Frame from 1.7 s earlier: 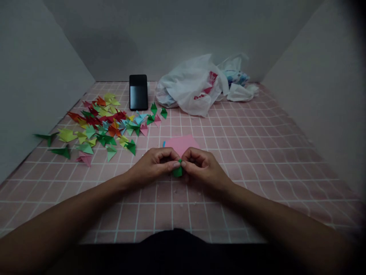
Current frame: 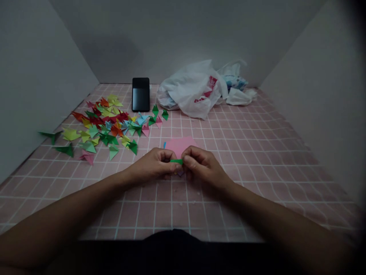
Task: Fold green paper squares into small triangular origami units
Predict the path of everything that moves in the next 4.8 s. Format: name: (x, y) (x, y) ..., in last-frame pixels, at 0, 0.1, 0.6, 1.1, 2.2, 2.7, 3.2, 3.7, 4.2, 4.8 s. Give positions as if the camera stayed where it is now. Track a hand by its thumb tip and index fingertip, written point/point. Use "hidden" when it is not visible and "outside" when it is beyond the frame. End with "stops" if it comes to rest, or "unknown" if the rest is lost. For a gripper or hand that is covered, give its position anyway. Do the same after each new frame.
green origami paper: (177, 162) (176, 162) (182, 161) (177, 158) (178, 154) (176, 163) (178, 160) (177, 154) (179, 161) (178, 163)
left hand: (186, 169)/(174, 171) (185, 170)/(175, 171) (185, 163)/(175, 168) (184, 165)/(173, 168) (182, 158)/(175, 159) (180, 153)/(175, 165) (181, 157)/(176, 166) (184, 159)/(176, 165) (180, 159)/(175, 166) (183, 169)/(176, 173)

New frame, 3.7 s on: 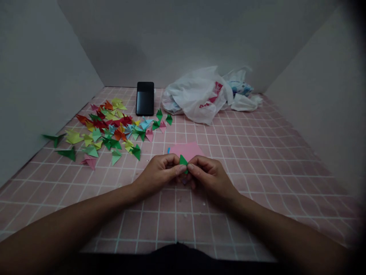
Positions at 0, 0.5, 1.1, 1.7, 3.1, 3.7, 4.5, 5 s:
green origami paper: (183, 162) (185, 169) (183, 171) (185, 167) (185, 165) (185, 168) (186, 164) (185, 164)
left hand: (190, 168)/(182, 174) (186, 167)/(180, 174) (189, 178)/(182, 182) (185, 165)/(179, 174) (185, 161)/(177, 169) (190, 172)/(184, 165) (189, 165)/(181, 165) (188, 167)/(184, 164)
right hand: (185, 165)/(188, 174) (184, 166)/(188, 177) (184, 167)/(191, 177) (188, 164)/(190, 173) (195, 157)/(192, 171) (189, 161)/(193, 175) (186, 166)/(189, 173) (186, 163)/(189, 173)

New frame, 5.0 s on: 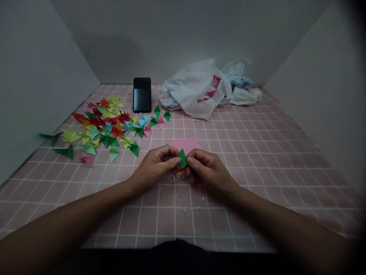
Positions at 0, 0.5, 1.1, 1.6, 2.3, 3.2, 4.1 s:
green origami paper: (182, 159) (183, 159) (184, 160) (185, 161) (182, 162) (180, 169) (184, 157)
left hand: (186, 162)/(182, 159) (184, 160)/(182, 153) (187, 164)/(180, 156) (187, 165)/(179, 158) (186, 162)/(180, 164) (188, 161)/(179, 167) (185, 157)/(180, 162)
right hand: (183, 158)/(187, 168) (185, 158)/(186, 167) (184, 161)/(188, 164) (182, 162)/(188, 164) (182, 164)/(186, 171) (181, 168)/(187, 177) (187, 157)/(187, 164)

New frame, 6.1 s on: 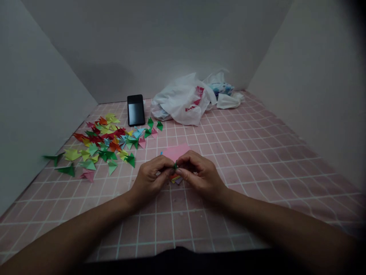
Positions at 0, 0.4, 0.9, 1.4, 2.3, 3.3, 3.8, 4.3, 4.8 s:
left hand: (173, 169)/(176, 172) (172, 168)/(175, 173) (169, 168)/(172, 172) (169, 168)/(172, 172) (169, 164)/(170, 168) (168, 166)/(172, 171) (167, 164)/(169, 168) (171, 170)/(176, 173) (170, 169)/(174, 173)
right hand: (176, 170)/(177, 169) (177, 170)/(178, 170) (175, 170)/(177, 171) (176, 169)/(177, 172) (181, 160)/(184, 164) (177, 166)/(178, 167) (181, 160)/(184, 163) (179, 162)/(187, 164) (176, 166)/(181, 162)

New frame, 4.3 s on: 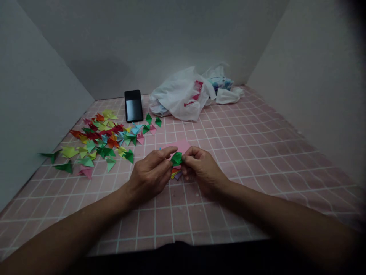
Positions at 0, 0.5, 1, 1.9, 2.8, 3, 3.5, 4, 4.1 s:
left hand: (169, 165)/(174, 168) (169, 165)/(173, 168) (168, 162)/(169, 168) (167, 162)/(169, 168) (168, 161)/(170, 166) (168, 158)/(168, 161) (173, 159)/(168, 155) (175, 162)/(171, 158) (175, 162)/(170, 158)
right hand: (178, 157)/(186, 159) (175, 160)/(179, 157) (174, 161)/(178, 163) (176, 156)/(182, 159) (179, 158)/(187, 161) (179, 159)/(184, 160) (175, 159)/(181, 162) stops

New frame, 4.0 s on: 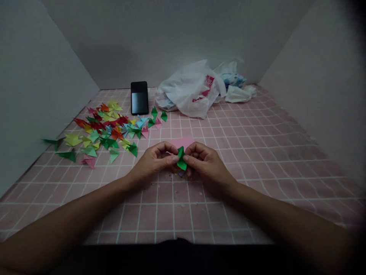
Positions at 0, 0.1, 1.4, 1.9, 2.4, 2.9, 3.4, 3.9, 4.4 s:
green origami paper: (181, 159) (181, 160) (179, 164) (179, 165) (179, 167) stops
left hand: (181, 158)/(176, 154) (181, 158)/(176, 154) (181, 158)/(175, 157) (183, 164)/(176, 160) (182, 164)/(180, 162) stops
right hand: (180, 156)/(187, 158) (180, 157)/(187, 159) (176, 162)/(184, 161) (178, 163)/(183, 162) (179, 161)/(185, 163) stops

